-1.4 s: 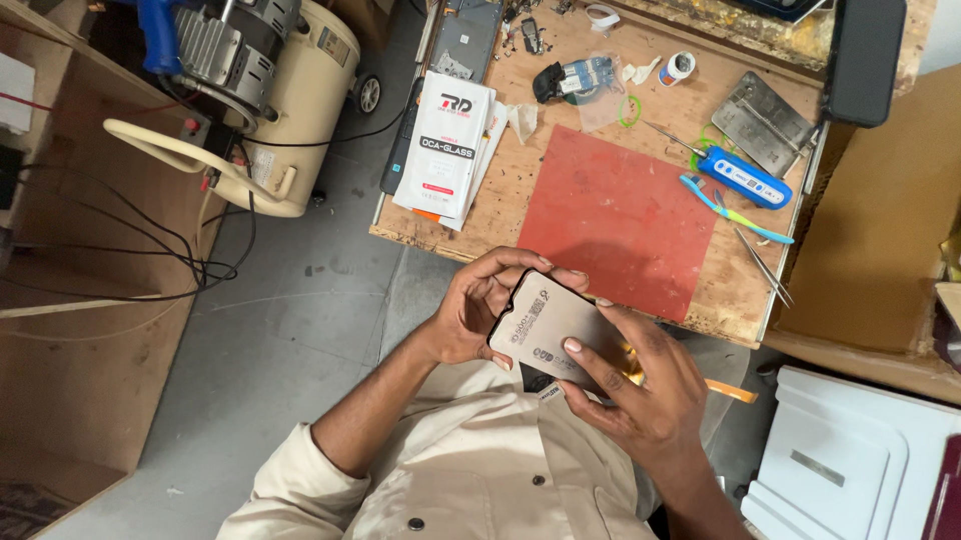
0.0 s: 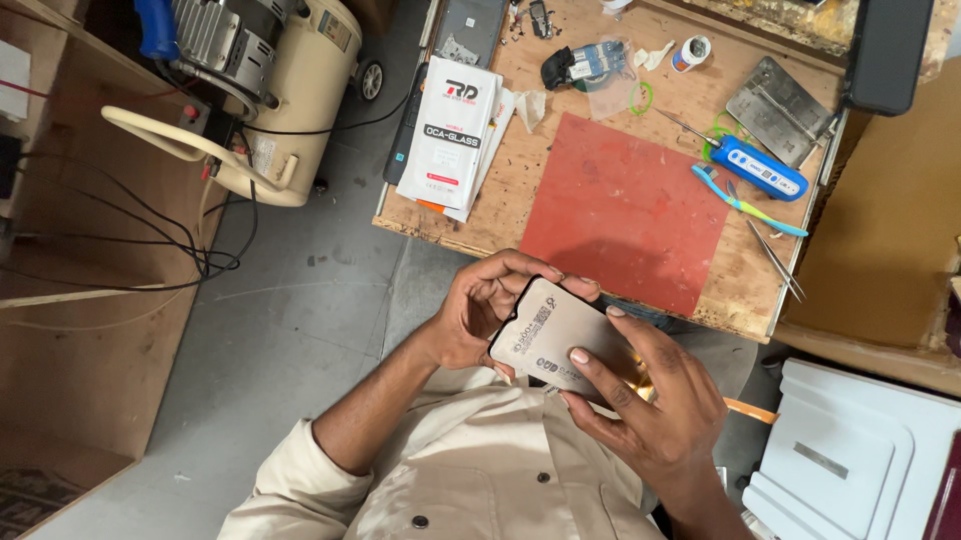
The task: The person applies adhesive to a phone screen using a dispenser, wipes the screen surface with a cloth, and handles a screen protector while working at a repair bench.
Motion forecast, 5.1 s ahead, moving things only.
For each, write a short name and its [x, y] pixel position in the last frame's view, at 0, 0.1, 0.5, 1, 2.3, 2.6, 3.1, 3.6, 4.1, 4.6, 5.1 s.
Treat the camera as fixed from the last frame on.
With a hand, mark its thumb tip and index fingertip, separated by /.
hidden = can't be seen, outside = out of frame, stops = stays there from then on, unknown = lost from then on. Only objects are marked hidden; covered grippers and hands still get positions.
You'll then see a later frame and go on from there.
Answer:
left hand: [510, 382]/[556, 277] [510, 383]/[556, 277] [510, 385]/[556, 280] [512, 387]/[556, 283] [519, 392]/[549, 291] [521, 391]/[544, 294] [518, 396]/[538, 271] [517, 398]/[537, 303] [514, 404]/[532, 296] [514, 400]/[539, 301] [514, 395]/[542, 296]
right hand: [565, 389]/[576, 351] [564, 389]/[577, 352] [566, 390]/[578, 351] [566, 394]/[579, 350] [567, 399]/[589, 353] [572, 399]/[595, 356] [577, 400]/[601, 356] [582, 402]/[607, 359] [582, 404]/[609, 363] [583, 407]/[612, 361] [578, 404]/[606, 356]

